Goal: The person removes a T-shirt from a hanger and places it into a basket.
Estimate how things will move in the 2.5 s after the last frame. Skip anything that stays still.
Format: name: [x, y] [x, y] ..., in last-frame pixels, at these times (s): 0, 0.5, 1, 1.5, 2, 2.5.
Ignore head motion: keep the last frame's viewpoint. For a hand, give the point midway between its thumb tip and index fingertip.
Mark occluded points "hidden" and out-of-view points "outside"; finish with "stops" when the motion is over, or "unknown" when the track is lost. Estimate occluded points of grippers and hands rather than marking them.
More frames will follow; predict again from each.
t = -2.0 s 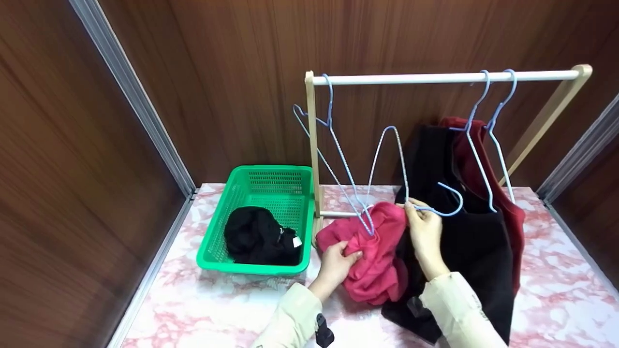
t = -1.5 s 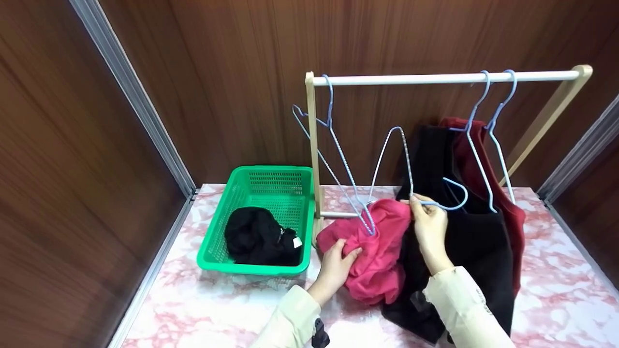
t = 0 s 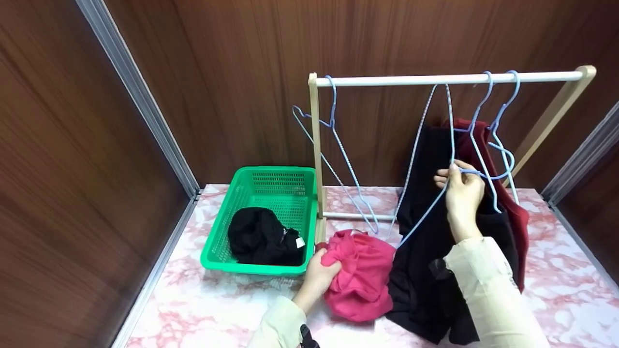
pink T-shirt: [360, 275] [353, 277] [343, 267] [314, 247] [290, 210] hidden
blue wire hanger: [436, 170] [433, 173] [427, 181] [417, 196] [413, 205] hidden
left hand: [341, 259] [339, 252] [325, 236] [287, 212] [258, 178] unknown
right hand: [456, 159] [451, 162] [445, 170] [433, 178] [426, 185] unknown

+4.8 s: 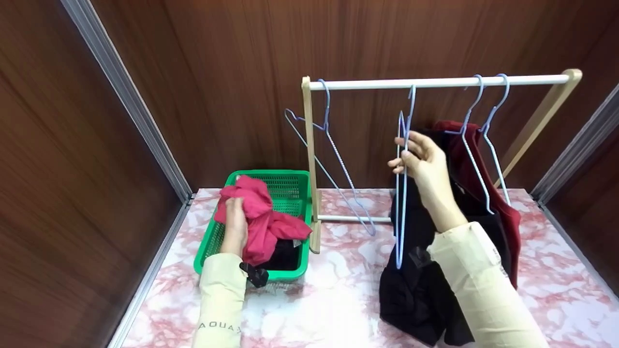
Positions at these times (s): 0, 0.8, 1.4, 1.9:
blue wire hanger: [403, 174] [403, 156] [391, 157] [389, 163]
left hand: [249, 195] [258, 205] [263, 208] [247, 206]
right hand: [409, 141] [408, 121] [397, 122] [394, 128]

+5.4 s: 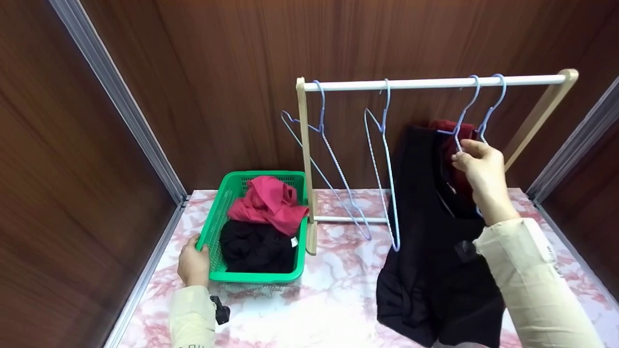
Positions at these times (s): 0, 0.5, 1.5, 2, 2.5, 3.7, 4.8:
black T-shirt: [438, 240] [436, 239] [430, 235] [426, 228] [420, 235] [407, 248] [401, 264]
blue wire hanger: [459, 151] [458, 151] [453, 145] [456, 140] [453, 160] [434, 206] [419, 228]
left hand: [207, 237] [207, 238] [207, 238] [207, 238] [208, 238] [208, 237] [339, 224]
right hand: [463, 146] [458, 147] [451, 143] [456, 138] [457, 154] [441, 203] [425, 225]

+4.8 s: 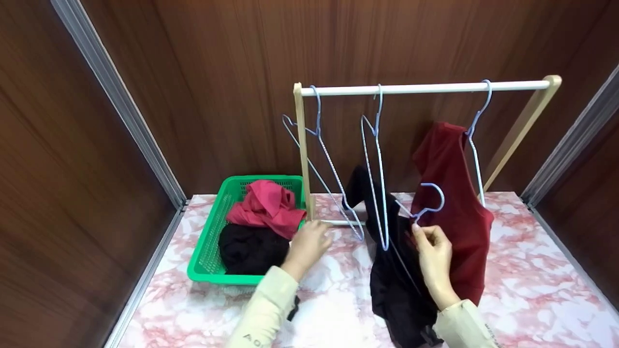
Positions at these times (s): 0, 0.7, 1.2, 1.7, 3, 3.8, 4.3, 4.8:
black T-shirt: [397, 266] [397, 275] [396, 276] [397, 282] [403, 274] [398, 272] [395, 275] [386, 275]
blue wire hanger: [414, 229] [395, 238] [390, 241] [384, 244] [415, 234] [414, 213] [409, 199] [406, 196]
left hand: [336, 226] [358, 220] [365, 219] [357, 219] [313, 207] [340, 218] [381, 248] [384, 253]
right hand: [420, 227] [404, 238] [400, 243] [388, 242] [432, 233] [431, 212] [426, 203] [423, 200]

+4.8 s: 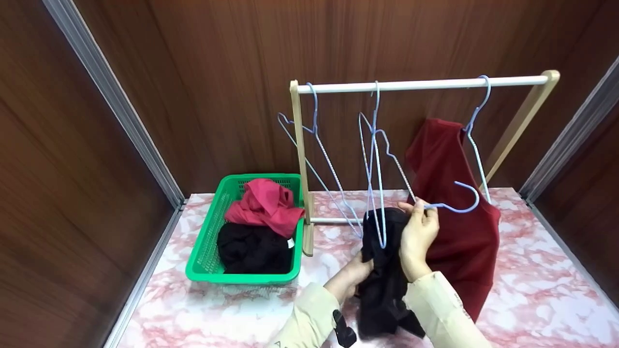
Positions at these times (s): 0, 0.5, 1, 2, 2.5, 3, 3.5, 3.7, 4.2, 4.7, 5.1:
black T-shirt: [385, 273] [381, 271] [375, 271] [376, 278] [384, 290] [385, 294] [388, 299] [391, 299] [378, 289] [348, 261] [336, 251]
blue wire hanger: [404, 193] [393, 193] [396, 190] [398, 172] [413, 177] [407, 185] [410, 170] [413, 163] [408, 163] [403, 169] [401, 170]
left hand: [382, 251] [358, 239] [355, 232] [366, 252] [367, 278] [374, 277] [377, 290] [374, 297] [366, 263] [333, 237] [319, 232]
right hand: [421, 197] [405, 202] [408, 200] [409, 171] [423, 164] [408, 161] [412, 143] [415, 135] [411, 134] [407, 141] [408, 142]

